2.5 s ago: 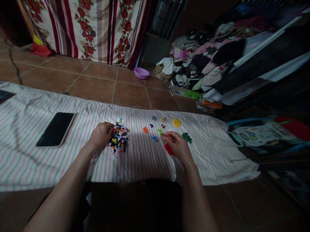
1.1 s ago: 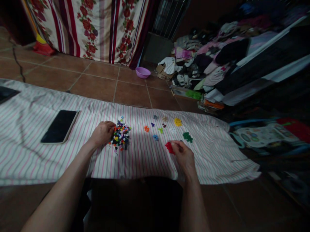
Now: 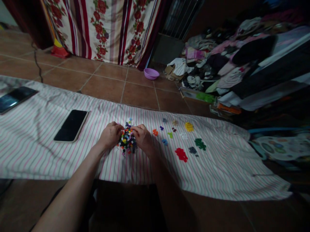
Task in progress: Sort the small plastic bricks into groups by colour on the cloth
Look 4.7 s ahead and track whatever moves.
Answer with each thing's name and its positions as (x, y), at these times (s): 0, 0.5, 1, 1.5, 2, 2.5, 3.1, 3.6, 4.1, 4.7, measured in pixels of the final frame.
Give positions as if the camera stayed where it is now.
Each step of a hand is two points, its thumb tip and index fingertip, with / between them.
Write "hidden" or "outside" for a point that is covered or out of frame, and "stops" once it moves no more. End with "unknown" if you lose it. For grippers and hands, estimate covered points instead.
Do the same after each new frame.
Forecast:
small red brick: hidden hidden hidden hidden (128, 132) (128, 131) (141, 132) (156, 136) (183, 149) (183, 155)
left hand: (121, 131)/(123, 131) (122, 131)/(126, 130) (123, 131)/(125, 132) (124, 131)/(126, 129) (125, 130)/(127, 123) unknown
right hand: (134, 131)/(129, 130) (133, 131)/(128, 130) (132, 133)/(128, 130) (130, 133)/(126, 130) (129, 133)/(125, 132) (131, 131)/(127, 131) (141, 132)/(140, 131) (156, 138)/(155, 137) (186, 151)/(183, 149) (184, 157)/(184, 157)

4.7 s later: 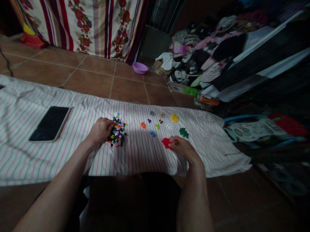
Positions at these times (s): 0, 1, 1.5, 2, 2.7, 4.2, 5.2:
small red brick: hidden hidden hidden hidden (115, 135) (170, 135) (169, 140)
left hand: (112, 125)/(115, 127) (107, 132)/(106, 131) (105, 135)/(105, 136) (106, 131)/(105, 136) stops
right hand: (170, 145)/(170, 145) (128, 141)/(126, 143) (120, 138)/(117, 138) (118, 139)/(116, 139) (117, 137)/(112, 138) (172, 137)/(170, 135) (171, 141)/(167, 141)

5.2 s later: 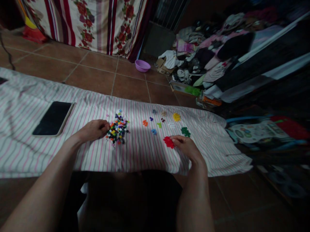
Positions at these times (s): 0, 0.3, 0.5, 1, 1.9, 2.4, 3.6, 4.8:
right hand: (173, 140)/(169, 140) (175, 133)/(172, 134) (171, 130)/(167, 130) (171, 137)/(165, 134) (172, 138)/(165, 137) (156, 129)/(152, 128) (116, 134)/(112, 132) (122, 129)/(118, 128)

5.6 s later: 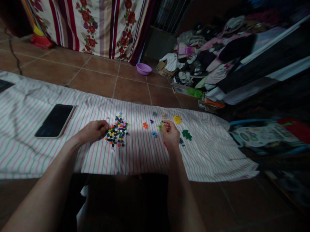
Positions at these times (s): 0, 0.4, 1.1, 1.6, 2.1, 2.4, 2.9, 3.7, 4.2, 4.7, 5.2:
small lime green brick: (163, 122) (165, 127) (162, 128) stops
left hand: (109, 128)/(106, 133) (109, 127)/(106, 132) (110, 127)/(107, 133) (110, 127)/(107, 133) (109, 128)/(108, 133) (108, 132)/(110, 133) (106, 133)/(109, 133) (107, 133)/(108, 133) (107, 128)/(107, 131) (104, 135)/(105, 130) (104, 134)/(106, 131)
right hand: (164, 126)/(163, 122) (167, 129)/(165, 127) (164, 129)/(163, 127) (164, 128)/(163, 127) (159, 124)/(157, 123) (140, 124)/(136, 123) (118, 130)/(113, 128) (114, 131)/(111, 131) stops

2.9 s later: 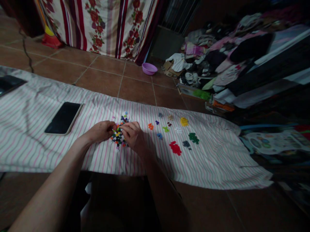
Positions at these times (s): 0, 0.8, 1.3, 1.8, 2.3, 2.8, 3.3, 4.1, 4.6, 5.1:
small lime green brick: hidden hidden hidden hidden hidden hidden (120, 127) (140, 123) (170, 125) (172, 127)
right hand: (123, 129)/(118, 128) (119, 130)/(117, 131) (119, 131)/(116, 131) (118, 131)/(116, 130) (117, 131)/(116, 132) (117, 130)/(115, 132) (122, 127)/(118, 127) (140, 125)/(138, 123) (170, 127)/(169, 125) (174, 129)/(172, 125)

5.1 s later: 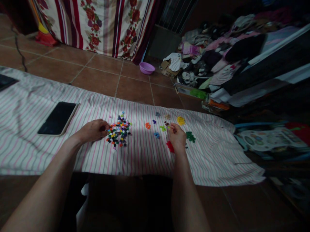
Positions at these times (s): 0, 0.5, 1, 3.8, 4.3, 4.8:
small lime green brick: (169, 126) (166, 128) (165, 128) stops
right hand: (171, 128)/(169, 124) (169, 129)/(165, 125) (168, 130)/(163, 125) (118, 135)/(117, 135) (119, 133)/(118, 135) (124, 129)/(122, 130)

